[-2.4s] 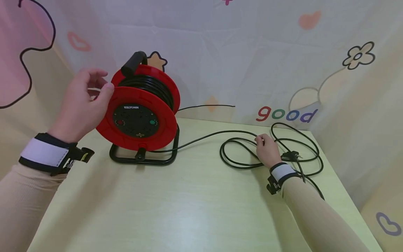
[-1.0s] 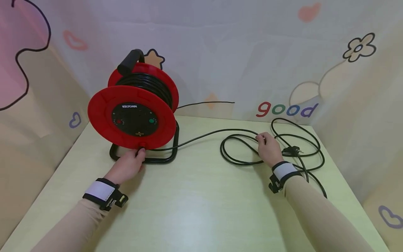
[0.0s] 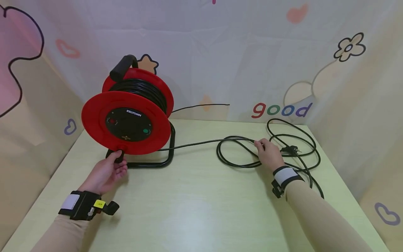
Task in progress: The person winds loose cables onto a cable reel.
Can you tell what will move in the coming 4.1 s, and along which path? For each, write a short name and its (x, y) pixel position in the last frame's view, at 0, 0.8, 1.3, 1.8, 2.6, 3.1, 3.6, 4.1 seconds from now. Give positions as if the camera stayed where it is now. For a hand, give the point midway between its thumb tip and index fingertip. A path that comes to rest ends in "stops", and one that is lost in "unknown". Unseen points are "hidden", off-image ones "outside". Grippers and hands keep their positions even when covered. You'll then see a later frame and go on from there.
left hand: (131, 151) (105, 137) (101, 129) (99, 120) (106, 108) (121, 105) (140, 110) (151, 114)
right hand: (255, 142) (245, 148) (238, 151) (231, 151) (222, 153) (212, 152) (208, 153) (201, 154)

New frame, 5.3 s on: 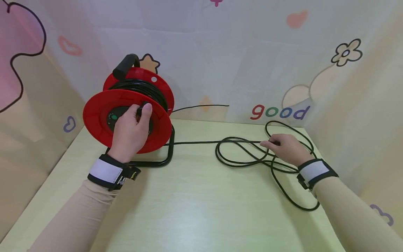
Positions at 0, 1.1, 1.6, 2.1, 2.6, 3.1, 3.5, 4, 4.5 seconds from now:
left hand: (154, 114) (158, 117) (168, 128) (172, 139) (172, 146) (165, 153) (160, 158) (153, 161) (149, 161)
right hand: (264, 146) (267, 150) (260, 150) (249, 150) (242, 152) (232, 152) (228, 152) (222, 152) (218, 153)

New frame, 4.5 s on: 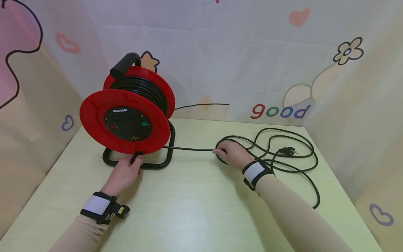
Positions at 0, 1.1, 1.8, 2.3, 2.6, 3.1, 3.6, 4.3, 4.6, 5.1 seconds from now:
left hand: (148, 160) (146, 160) (146, 160) (145, 158) (139, 157) (134, 155) (127, 153) (118, 148) (114, 145) (106, 140)
right hand: (218, 152) (269, 141) (281, 146) (278, 150) (274, 152) (269, 154) (264, 154) (258, 153) (254, 154) (248, 154)

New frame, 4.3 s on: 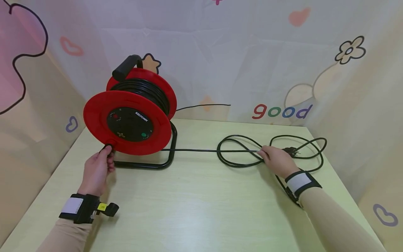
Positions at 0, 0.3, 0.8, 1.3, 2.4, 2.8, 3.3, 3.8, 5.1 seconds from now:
black power cable with plug: (271, 153) (270, 153) (270, 153) (265, 153) (257, 155) (256, 155) (254, 155) (253, 154) (249, 154)
left hand: (121, 148) (117, 145) (109, 140) (102, 134) (99, 122) (100, 120) (101, 118) (102, 115) (111, 108)
right hand: (259, 153) (255, 154) (249, 155) (243, 154) (234, 156) (232, 156) (229, 156) (227, 154) (218, 151)

